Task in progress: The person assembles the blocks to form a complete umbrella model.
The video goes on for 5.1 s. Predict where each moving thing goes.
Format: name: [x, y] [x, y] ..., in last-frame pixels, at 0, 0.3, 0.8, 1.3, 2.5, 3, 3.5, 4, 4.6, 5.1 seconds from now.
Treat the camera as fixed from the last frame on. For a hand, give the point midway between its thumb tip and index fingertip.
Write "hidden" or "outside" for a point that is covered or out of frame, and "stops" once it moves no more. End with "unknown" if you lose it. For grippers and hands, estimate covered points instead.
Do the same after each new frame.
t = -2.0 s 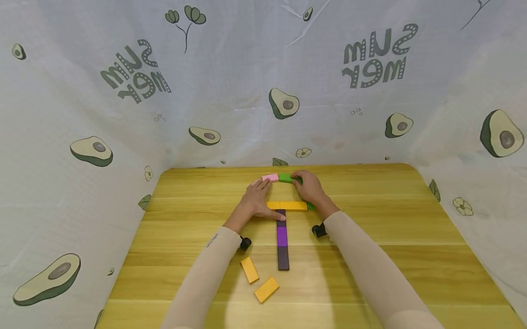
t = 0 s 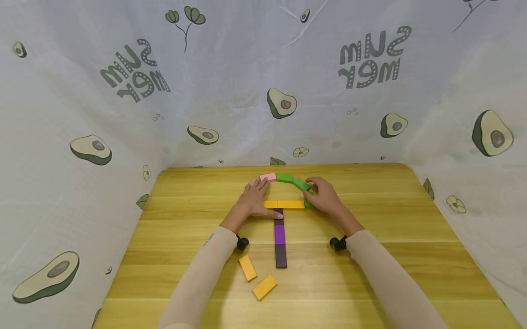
yellow rectangular block: [264, 287] [264, 287] [264, 287] [264, 287] [264, 287] [264, 287] [265, 283] [263, 281] [265, 277] [267, 273]
left hand: [284, 198] [282, 199] [276, 214] [273, 235] [282, 268] [288, 284] [283, 288] [280, 286] [281, 281] [284, 278]
right hand: [315, 187] [317, 191] [313, 204] [307, 224] [289, 243] [287, 245] unknown

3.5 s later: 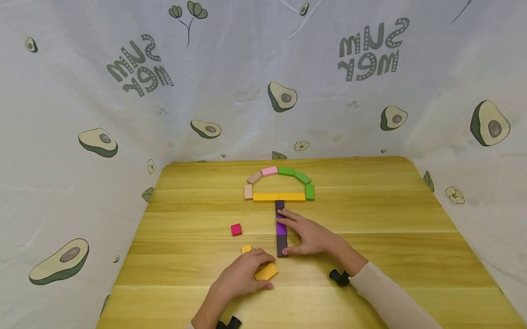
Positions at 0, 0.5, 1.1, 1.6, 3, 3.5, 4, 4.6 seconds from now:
left hand: [284, 277] [281, 275] [283, 270] [285, 267] [288, 269] [289, 269] [280, 257] [262, 261]

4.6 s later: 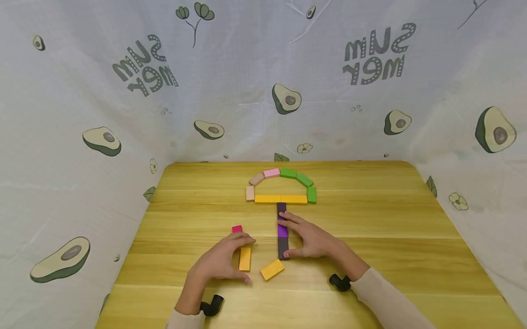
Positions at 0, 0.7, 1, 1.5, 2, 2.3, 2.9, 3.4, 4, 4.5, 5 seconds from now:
left hand: [263, 263] [257, 261] [258, 259] [263, 263] [264, 265] [265, 265] [265, 266] [260, 257] [251, 235] stops

